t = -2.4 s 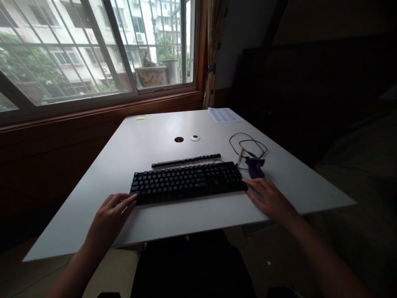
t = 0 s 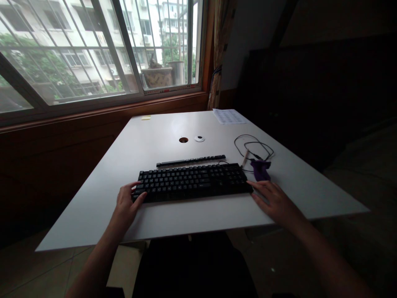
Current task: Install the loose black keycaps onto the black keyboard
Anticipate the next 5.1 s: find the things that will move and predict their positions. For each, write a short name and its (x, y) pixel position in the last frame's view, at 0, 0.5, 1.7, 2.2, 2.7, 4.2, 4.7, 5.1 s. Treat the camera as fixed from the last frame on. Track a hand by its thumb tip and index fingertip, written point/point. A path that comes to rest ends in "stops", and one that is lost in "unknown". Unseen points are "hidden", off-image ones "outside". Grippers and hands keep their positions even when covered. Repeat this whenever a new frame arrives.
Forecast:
small black keycap: (159, 166) (159, 166) (159, 166) (159, 166) (159, 166) (146, 189) (149, 195) (148, 196)
left hand: (143, 193)/(139, 184) (141, 195)/(137, 184) (140, 195)/(136, 185) (144, 196)/(138, 184) (142, 188)/(138, 180) (145, 190)/(144, 187) (147, 197)/(149, 195) (146, 199)/(151, 193)

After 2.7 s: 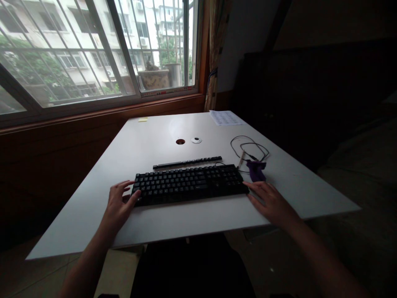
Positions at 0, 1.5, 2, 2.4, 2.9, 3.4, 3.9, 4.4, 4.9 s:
small black keycap: (155, 167) (142, 192) (145, 198) stops
left hand: (138, 191)/(135, 182) (142, 193)/(141, 190) (143, 200)/(145, 198) (143, 202)/(147, 196) (145, 197)/(140, 184) stops

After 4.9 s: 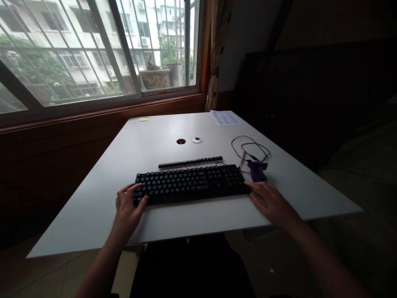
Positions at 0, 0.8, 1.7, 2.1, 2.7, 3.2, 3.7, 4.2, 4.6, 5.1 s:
long black spacebar keycap: (170, 166) (170, 166) (170, 166) (170, 166) (170, 166) (170, 165) (169, 165) (167, 183) (169, 194) (170, 195)
left hand: (145, 197)/(141, 185) (145, 197)/(142, 186) (144, 196)/(141, 187) (145, 196)/(140, 186) (144, 196)/(138, 183) (159, 169)/(160, 168) (163, 166)/(164, 166) (156, 184)/(157, 182) (157, 198)/(160, 195) (158, 198)/(162, 195)

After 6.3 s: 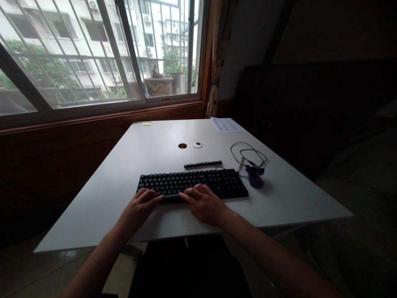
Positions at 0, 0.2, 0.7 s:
left hand: (157, 202)/(165, 197) (158, 199)/(162, 197) (156, 195)/(153, 185)

